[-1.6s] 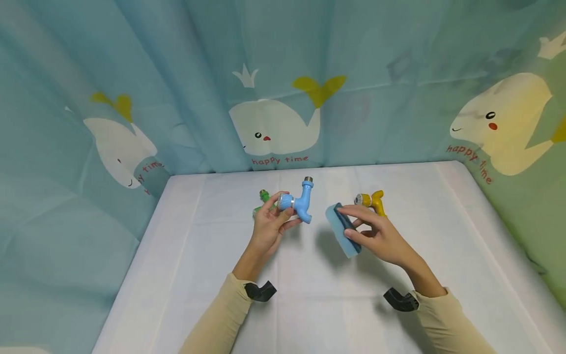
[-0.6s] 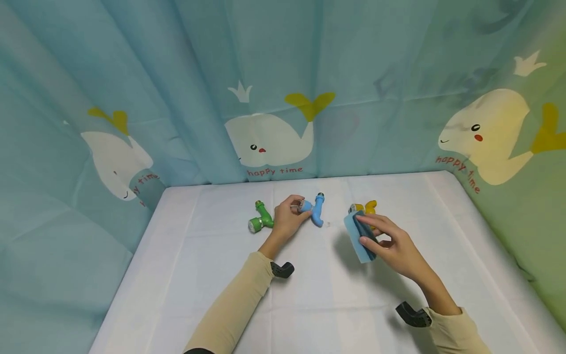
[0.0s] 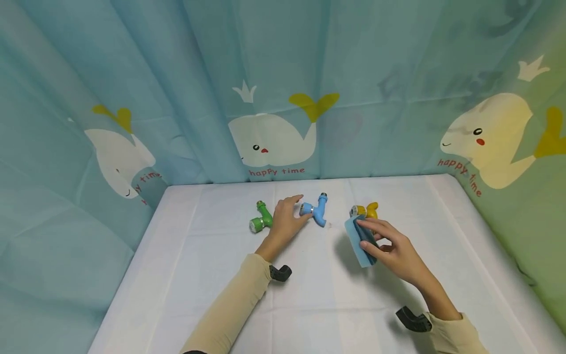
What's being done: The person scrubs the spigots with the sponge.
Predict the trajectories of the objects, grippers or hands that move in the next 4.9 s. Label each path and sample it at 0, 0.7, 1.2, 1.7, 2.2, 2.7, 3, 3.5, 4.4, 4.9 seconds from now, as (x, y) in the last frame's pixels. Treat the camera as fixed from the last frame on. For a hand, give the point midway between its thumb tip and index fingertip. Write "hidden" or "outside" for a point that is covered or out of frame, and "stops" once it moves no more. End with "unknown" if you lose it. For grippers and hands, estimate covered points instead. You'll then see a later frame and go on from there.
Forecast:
green spigot: (264, 218) (264, 218) (264, 219) (267, 217) (278, 215) (300, 242) (300, 251) (299, 245) (295, 253) (291, 243)
blue sponge: (360, 241) (356, 243) (353, 246) (353, 248) (348, 246) (314, 233) (313, 232) (316, 229) (309, 233) (310, 233)
left hand: (306, 204) (262, 220) (263, 223) (271, 213) (278, 210) (299, 229) (298, 235) (296, 232) (294, 236) (292, 234)
right hand: (362, 234) (356, 237) (353, 239) (354, 242) (348, 241) (318, 230) (308, 233) (308, 236) (306, 236) (303, 238)

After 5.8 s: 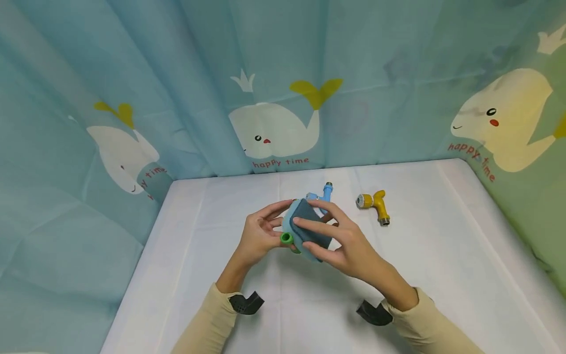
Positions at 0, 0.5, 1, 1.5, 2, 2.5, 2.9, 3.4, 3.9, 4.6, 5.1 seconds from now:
green spigot: (288, 239) (286, 216) (288, 220) (288, 209) (297, 229) (301, 248) (295, 231) (287, 220) (294, 237) (291, 229) (299, 231)
blue sponge: (308, 228) (313, 227) (317, 225) (311, 224) (321, 219) (318, 229) (321, 228) (316, 228) (315, 221) (321, 216) (324, 215)
left hand: (294, 224) (288, 212) (288, 213) (289, 217) (295, 226) (298, 232) (294, 226) (286, 218) (295, 228) (295, 224) (294, 230)
right hand: (303, 232) (307, 230) (310, 227) (306, 234) (312, 237) (313, 244) (315, 241) (308, 236) (310, 222) (317, 217) (318, 215)

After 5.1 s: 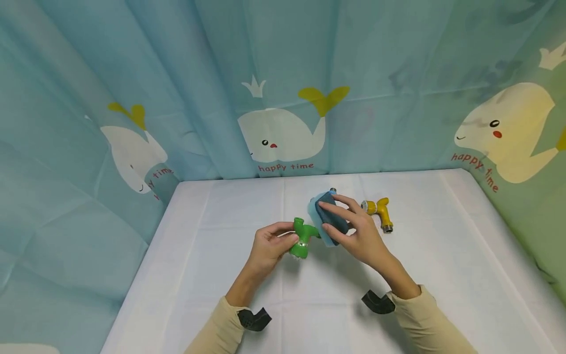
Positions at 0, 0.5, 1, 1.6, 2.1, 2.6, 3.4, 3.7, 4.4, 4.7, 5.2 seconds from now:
green spigot: (303, 234) (297, 227) (295, 224) (295, 227) (289, 224) (286, 223) (286, 220) (287, 223) (291, 230) (289, 226) (289, 234)
blue sponge: (329, 218) (337, 212) (331, 219) (333, 221) (325, 225) (326, 224) (319, 221) (325, 218) (329, 228) (329, 221) (311, 226)
left hand: (299, 233) (294, 225) (292, 223) (292, 228) (282, 217) (276, 215) (273, 214) (279, 216) (287, 225) (283, 219) (283, 219)
right hand: (323, 219) (331, 214) (326, 222) (321, 224) (326, 221) (327, 218) (322, 222) (323, 217) (317, 225) (317, 223) (301, 230)

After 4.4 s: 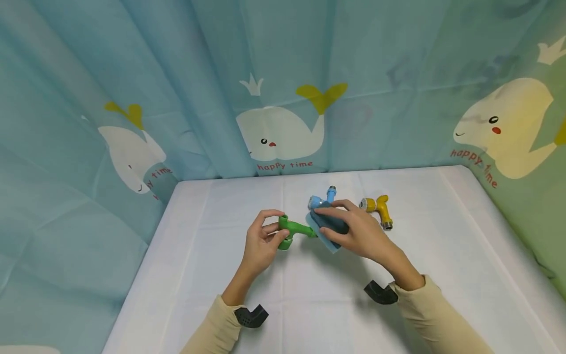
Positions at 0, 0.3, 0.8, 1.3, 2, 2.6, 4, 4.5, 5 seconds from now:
green spigot: (291, 228) (288, 225) (289, 233) (291, 226) (282, 219) (290, 225) (290, 235) (292, 238) (290, 232)
blue sponge: (329, 226) (328, 219) (310, 224) (321, 223) (311, 233) (315, 226) (322, 226) (309, 225) (319, 212)
right hand: (317, 223) (316, 221) (301, 229) (311, 231) (306, 236) (313, 227) (308, 233) (306, 227) (307, 225)

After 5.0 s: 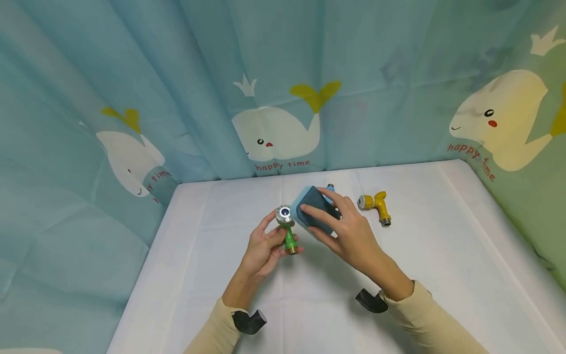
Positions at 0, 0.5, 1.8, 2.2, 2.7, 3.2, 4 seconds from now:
green spigot: (287, 230) (294, 237) (290, 219) (293, 221) (293, 228) (299, 247) (295, 244)
left hand: (285, 218) (294, 224) (291, 216) (294, 220) (294, 220) (296, 222) (300, 230)

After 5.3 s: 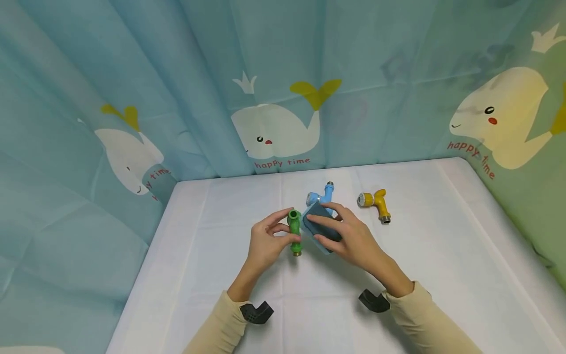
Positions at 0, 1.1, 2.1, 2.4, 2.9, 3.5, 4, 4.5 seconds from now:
green spigot: (294, 228) (283, 208) (278, 208) (284, 214) (287, 221) (292, 232) (283, 214) (275, 205)
blue sponge: (320, 225) (311, 224) (315, 215) (312, 235) (320, 237) (312, 219) (351, 216) (383, 215)
left hand: (298, 224) (273, 204) (270, 203) (280, 216) (284, 225) (291, 224) (284, 206) (280, 197)
right hand: (312, 229) (308, 228) (311, 211) (308, 226) (314, 227) (311, 218) (350, 212) (384, 211)

